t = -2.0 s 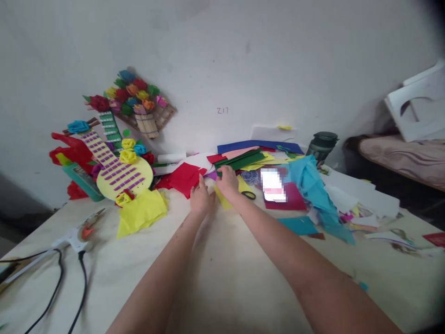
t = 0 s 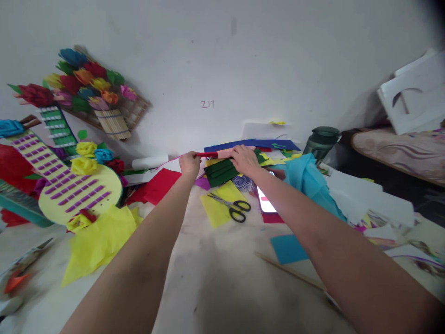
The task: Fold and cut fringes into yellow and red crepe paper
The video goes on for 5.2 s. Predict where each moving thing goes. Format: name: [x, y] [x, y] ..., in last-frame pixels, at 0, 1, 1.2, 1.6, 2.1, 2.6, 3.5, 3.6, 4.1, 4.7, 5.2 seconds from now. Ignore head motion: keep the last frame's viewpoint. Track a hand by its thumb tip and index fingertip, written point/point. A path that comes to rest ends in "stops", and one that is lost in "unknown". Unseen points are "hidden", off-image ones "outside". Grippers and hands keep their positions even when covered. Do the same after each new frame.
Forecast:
long red crepe paper strip: [209, 155] [216, 160] [208, 165] [207, 174] [217, 170] [218, 172] [192, 154] [190, 152] [178, 154] [152, 205] [135, 215]
folded dark green crepe paper: [222, 172] [222, 172] [222, 172] [222, 172] [222, 172] [222, 172] [222, 172] [222, 172] [222, 172] [222, 172] [213, 192]
peach crepe paper piece: [228, 153] [228, 151] [227, 159] [224, 165] [220, 157] [218, 161] [213, 168] stops
left hand: [200, 157]/[202, 155] [200, 158]/[196, 155] [203, 166]/[198, 163] [203, 175]/[203, 170] [203, 182]/[205, 168] [203, 184]/[208, 169] [181, 161]/[179, 149] [176, 158]/[174, 146] [81, 185]/[114, 169] [89, 190]/[136, 192] [143, 198]/[144, 187]
right hand: [232, 159]/[232, 157] [242, 144]/[239, 147] [245, 150]/[244, 147] [238, 159]/[236, 159] [237, 151]/[236, 152] [236, 152]/[234, 154] [218, 165]/[214, 155] [219, 163]/[216, 156] [225, 141]/[217, 130] [197, 160]/[172, 155] [234, 179]/[212, 163]

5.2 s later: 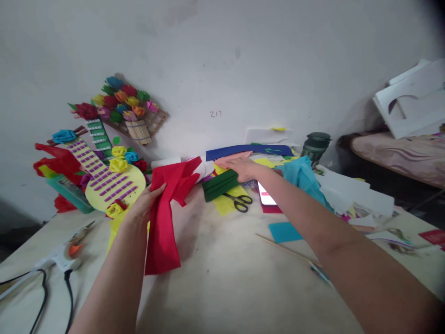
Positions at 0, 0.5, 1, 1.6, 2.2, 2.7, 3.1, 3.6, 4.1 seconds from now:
long red crepe paper strip: [164, 199] [161, 199] [159, 198] [165, 202] [164, 202] [166, 204] [189, 209] [191, 217] [195, 212]
folded dark green crepe paper: [221, 185] [219, 181] [219, 182] [224, 166] [222, 164] [194, 154] stops
left hand: [169, 187]/[169, 180] [161, 186]/[161, 182] [158, 185]/[158, 180] [160, 187]/[159, 182] [156, 188]/[156, 184] [160, 188]/[159, 182] [190, 193]/[191, 186] [198, 204]/[200, 198] [194, 195]/[195, 192]
right hand: [238, 176]/[220, 163] [232, 173]/[228, 173] [232, 182]/[232, 177] [233, 166]/[232, 164] [220, 158]/[223, 156] [201, 158]/[202, 161] [203, 162]/[200, 164] [207, 178]/[205, 175] [215, 176]/[215, 172]

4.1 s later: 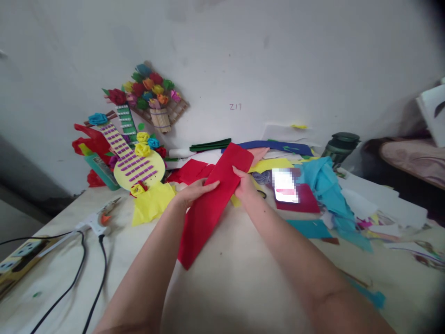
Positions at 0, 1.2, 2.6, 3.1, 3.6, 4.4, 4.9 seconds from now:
long red crepe paper strip: [212, 199] [217, 210] [224, 222] [226, 226] [222, 226] [222, 218] [235, 153]
left hand: [213, 182]/[213, 179] [221, 174]/[218, 175] [230, 177]/[232, 172] [236, 178]/[239, 179] [227, 177]/[228, 175] [212, 176]/[211, 172] [200, 173]/[213, 173]
right hand: [233, 167]/[233, 163] [245, 167]/[239, 164] unknown

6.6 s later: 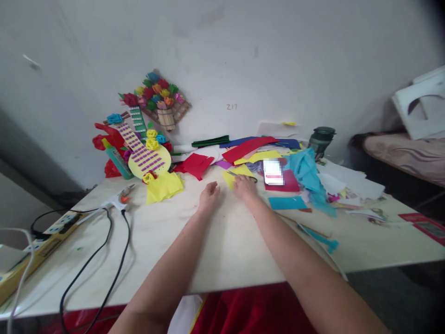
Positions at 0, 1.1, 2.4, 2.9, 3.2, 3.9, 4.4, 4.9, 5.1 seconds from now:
black-handled scissors: [246, 178] [242, 182] [240, 179] [230, 186] [234, 182] [246, 167] [245, 169] [240, 181] [241, 180]
yellow crepe paper strip: [235, 176] [235, 176] [227, 191] [222, 188] [223, 184] [224, 185] [226, 190] [222, 193] [222, 193]
left hand: [220, 188]/[217, 184] [237, 202]/[236, 193] [214, 194]/[212, 185] [215, 191]/[214, 191] [212, 191]/[213, 193] [203, 192]/[202, 194] [204, 195]/[198, 187] [200, 196]/[200, 184] [199, 196]/[199, 185]
right hand: [236, 182]/[236, 179] [247, 182]/[244, 180] [236, 183]/[242, 180] [234, 191]/[236, 185] [239, 188]/[237, 180] [250, 177]/[249, 169] [249, 176]/[249, 170] [243, 187]/[243, 180] [244, 186]/[243, 180]

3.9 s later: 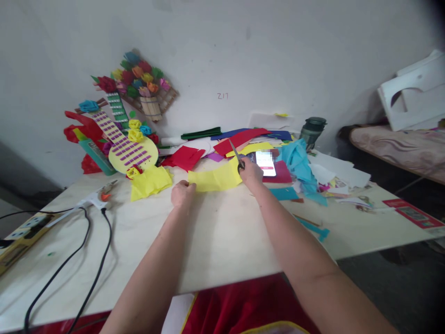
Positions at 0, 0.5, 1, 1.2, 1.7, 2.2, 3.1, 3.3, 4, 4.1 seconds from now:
black-handled scissors: [238, 159] [236, 161] [231, 174] [233, 173] [242, 163] [237, 164] [239, 171] stops
yellow crepe paper strip: [215, 178] [217, 183] [213, 186] [213, 186] [216, 182] [215, 184] [215, 183] [215, 183] [208, 184] [204, 184]
left hand: [192, 187]/[192, 188] [194, 189]/[188, 181] [190, 190]/[189, 178] [188, 191]/[189, 179] [186, 190]/[187, 181] [187, 189]/[187, 183] [187, 186]/[186, 180] [187, 185]/[184, 178] [180, 177]/[177, 174] [178, 177]/[175, 174]
right hand: [242, 169]/[240, 161] [241, 168]/[241, 162] [235, 179]/[235, 173] [236, 179]/[235, 172] [247, 170]/[245, 164] [241, 170]/[243, 163] [240, 174]/[243, 172] [241, 175]/[241, 172] [216, 163]/[216, 167] [205, 163]/[206, 165]

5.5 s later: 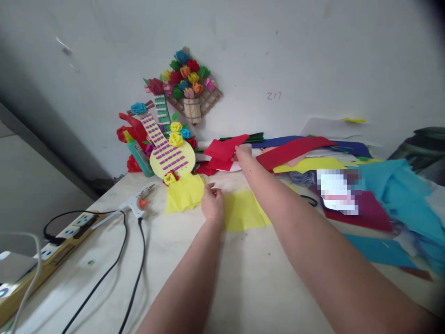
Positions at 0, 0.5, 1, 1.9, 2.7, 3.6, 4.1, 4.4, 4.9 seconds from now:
stack of red crepe paper squares: [224, 151] [242, 161] stops
stack of yellow crepe paper squares: [185, 192] [185, 192] [191, 189] [188, 182] [223, 182] [215, 185] stops
left hand: [217, 191]/[214, 185] [217, 192]/[216, 185] [187, 187]/[181, 182] [187, 183]/[180, 178] [220, 176]/[232, 172] [214, 187]/[221, 180] unknown
right hand: [236, 145]/[234, 147] [233, 168]/[232, 173] [229, 194]/[226, 190] [232, 192]/[229, 193] [251, 176]/[238, 180] [229, 196]/[227, 201] [233, 195]/[230, 195] [236, 190]/[233, 191] [236, 189]/[236, 176]

